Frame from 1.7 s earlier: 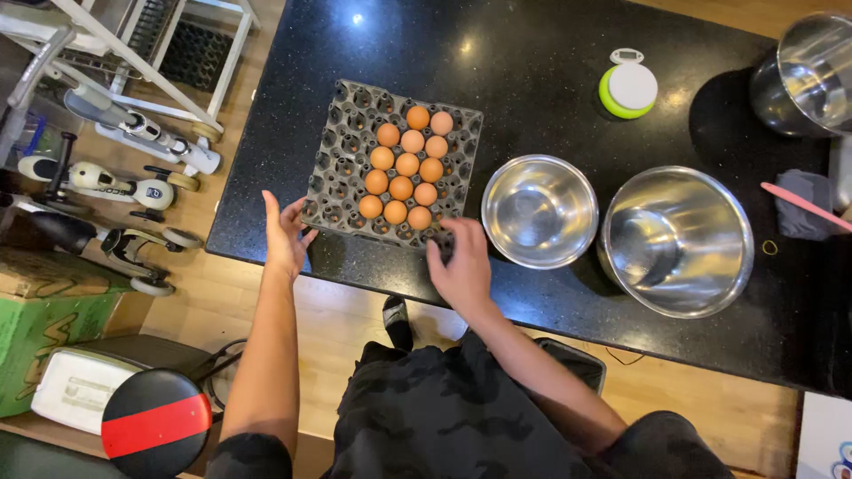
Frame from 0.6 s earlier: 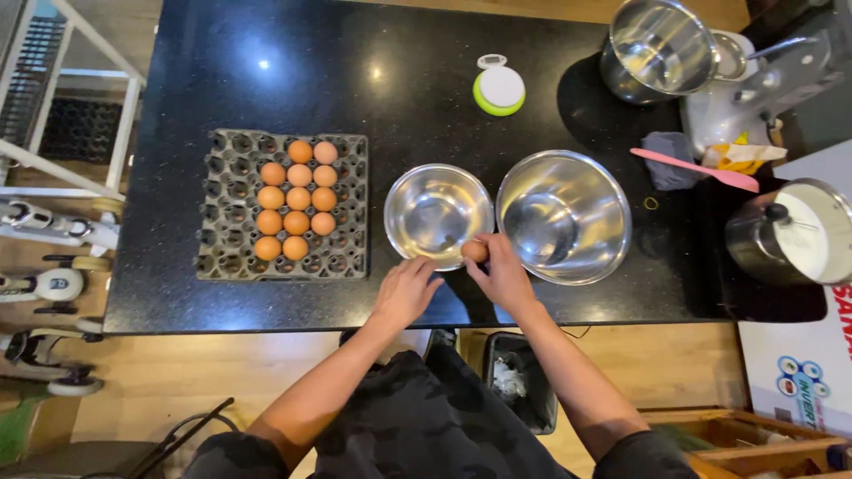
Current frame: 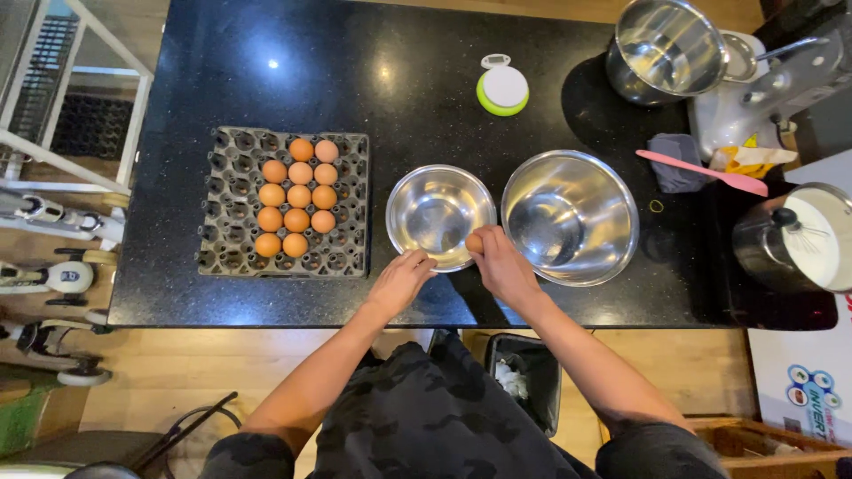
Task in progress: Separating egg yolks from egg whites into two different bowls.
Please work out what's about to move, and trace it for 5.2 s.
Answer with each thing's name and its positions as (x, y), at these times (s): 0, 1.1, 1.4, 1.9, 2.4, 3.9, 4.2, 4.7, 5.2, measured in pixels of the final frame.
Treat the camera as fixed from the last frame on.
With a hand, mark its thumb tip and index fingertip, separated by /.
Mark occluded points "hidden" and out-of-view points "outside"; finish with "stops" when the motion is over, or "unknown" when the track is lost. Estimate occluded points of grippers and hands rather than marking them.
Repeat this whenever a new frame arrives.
brown egg: (475, 242) (457, 217) (455, 212) (450, 215) (446, 217) (466, 200) (469, 201) (446, 205) (435, 202)
left hand: (431, 276)/(431, 263) (448, 224)/(445, 199) (449, 219)/(448, 203) (445, 222)/(442, 207) (441, 223)/(437, 209) (423, 193)/(426, 173) (440, 201)/(452, 181) (433, 210)/(437, 190) (419, 205)/(423, 186)
right hand: (471, 254)/(476, 233) (460, 210)/(462, 205) (460, 217)/(457, 206) (451, 225)/(454, 204) (449, 222)/(454, 208) (473, 204)/(471, 185) (473, 204)/(472, 186) (457, 208)/(455, 186) (465, 213)/(455, 196)

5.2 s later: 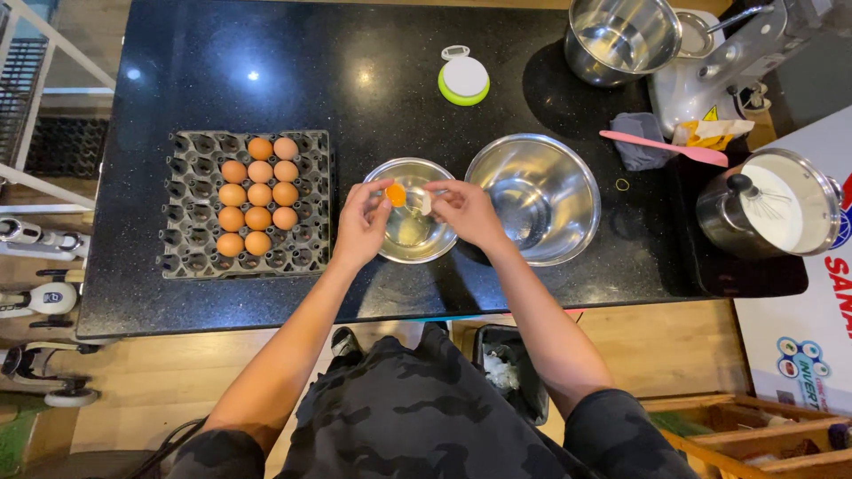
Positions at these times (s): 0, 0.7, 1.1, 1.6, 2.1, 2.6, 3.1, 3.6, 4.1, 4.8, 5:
brown egg: (403, 197) (422, 201) (417, 193) (396, 193) (413, 196) (425, 185) (420, 187) (410, 189) (402, 179) (418, 184) (421, 184)
left hand: (387, 201)/(390, 182) (394, 188)/(404, 167) (401, 202)/(403, 180) (389, 202)/(388, 182) (398, 203)/(407, 183) (394, 200)/(400, 180) (402, 193)/(404, 171) (401, 199)/(400, 179) (393, 190)/(390, 168) (402, 194)/(411, 170) (404, 193)/(414, 170)
right hand: (434, 206)/(424, 190) (434, 197)/(422, 183) (433, 188)/(423, 175) (423, 195)/(423, 181) (431, 192)/(418, 181) (443, 184)/(430, 169) (435, 187)/(427, 172) (422, 191)/(416, 171) (435, 187)/(429, 170) stops

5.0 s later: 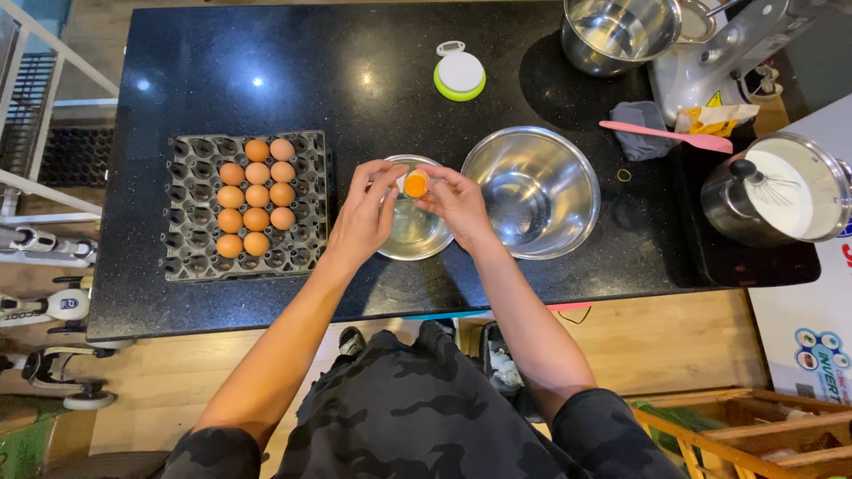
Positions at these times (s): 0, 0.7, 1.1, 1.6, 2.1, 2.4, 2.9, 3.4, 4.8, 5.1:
brown egg: (414, 184) (419, 174) (414, 174) (421, 176) (414, 179) (405, 184) (428, 172) (501, 192) hidden hidden
brown egg: (282, 218) (282, 218) (282, 218) (282, 218) (282, 218) (282, 218) (282, 218) (282, 218) (322, 197) (426, 231)
left hand: (396, 193)/(405, 170) (395, 185)/(394, 163) (392, 187)/(390, 166) (390, 192)/(389, 171) (395, 192)/(392, 171) (394, 197)/(390, 176) (392, 199)/(387, 181) (454, 199)/(453, 183) (327, 207)/(314, 195) (439, 242)/(413, 213)
right hand: (429, 181)/(419, 169) (435, 173)/(429, 156) (427, 173)/(422, 158) (434, 171)/(427, 159) (428, 178)/(422, 165) (419, 182)/(411, 168) (441, 173)/(432, 160) (493, 193)/(496, 182) (550, 255)/(547, 244) (437, 249)/(438, 219)

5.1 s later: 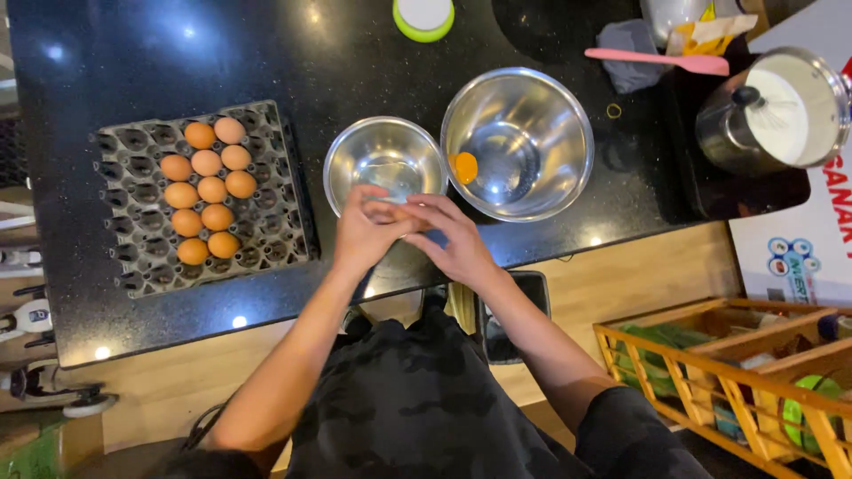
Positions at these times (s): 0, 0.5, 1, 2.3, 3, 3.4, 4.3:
brown egg: (397, 220) (421, 207) (400, 204) (380, 198) (376, 187) (364, 186) (389, 179)
left hand: (414, 225)/(383, 195) (368, 222)/(360, 211) (378, 225)/(371, 208) (374, 207)/(371, 189) (368, 201)/(363, 179) (360, 196)/(355, 172) (349, 181)/(347, 154)
right hand: (411, 237)/(408, 204) (420, 220)/(414, 198) (400, 211)/(401, 187) (384, 206)/(386, 183) (389, 189)/(386, 166) (397, 177)/(394, 150) (406, 175)/(396, 160)

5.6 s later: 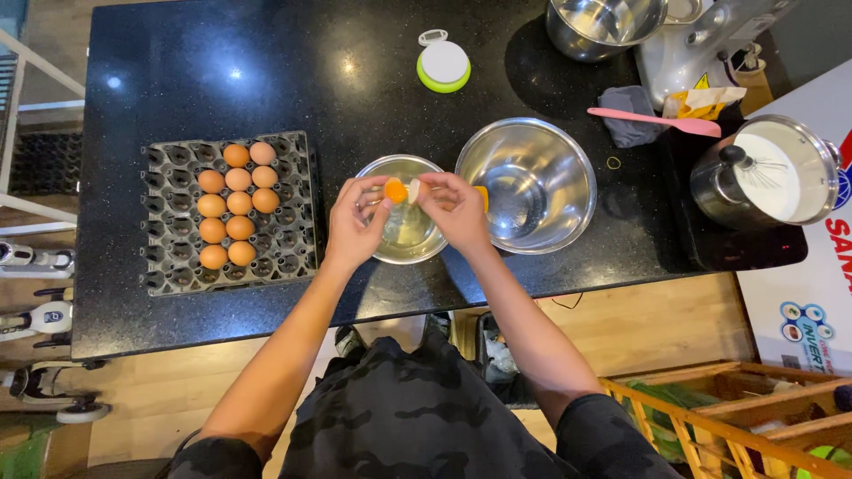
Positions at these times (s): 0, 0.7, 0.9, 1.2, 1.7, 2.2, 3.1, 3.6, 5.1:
brown egg: (401, 190) (414, 192) (421, 186) (416, 186) (416, 184) (410, 196) (401, 204) (408, 216) (404, 219)
left hand: (388, 203)/(386, 180) (392, 202)/(390, 179) (393, 201)/(390, 180) (400, 201)/(393, 180) (394, 203)/(387, 186) (400, 205)/(399, 187) (390, 206)/(390, 192) (385, 217)/(387, 203) (392, 222)/(393, 211)
right hand: (420, 196)/(422, 178) (424, 196)/(424, 178) (429, 194)/(432, 174) (427, 194)/(428, 173) (427, 191)/(428, 172) (422, 196)/(421, 179) (417, 204)/(415, 191) (420, 206)/(410, 201) (409, 203)/(401, 205)

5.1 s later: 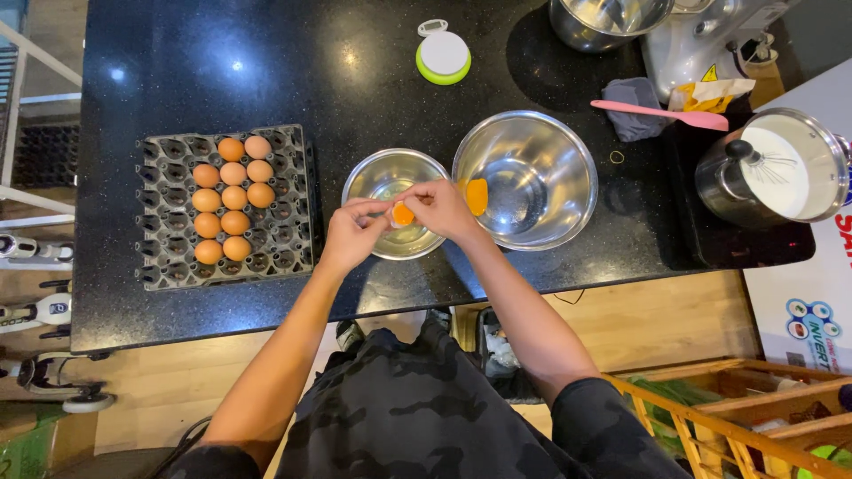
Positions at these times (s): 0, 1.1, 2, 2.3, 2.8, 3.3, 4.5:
brown egg: (401, 213) (491, 179) (550, 325) hidden hidden hidden hidden
brown egg: (261, 196) (261, 196) (281, 184) (270, 180) (403, 229) (406, 218) (390, 210)
left hand: (388, 216)/(390, 205) (413, 195)/(419, 186) (276, 199)/(278, 174) (273, 198)/(264, 170) (414, 237)/(382, 208) (390, 234)/(384, 210) (393, 215)/(388, 201)
right hand: (406, 197)/(398, 199) (484, 178)/(486, 170) (613, 318)/(611, 314) (545, 246)/(544, 240) (414, 243)/(407, 219) (408, 226)/(412, 200) (394, 221)/(398, 202)

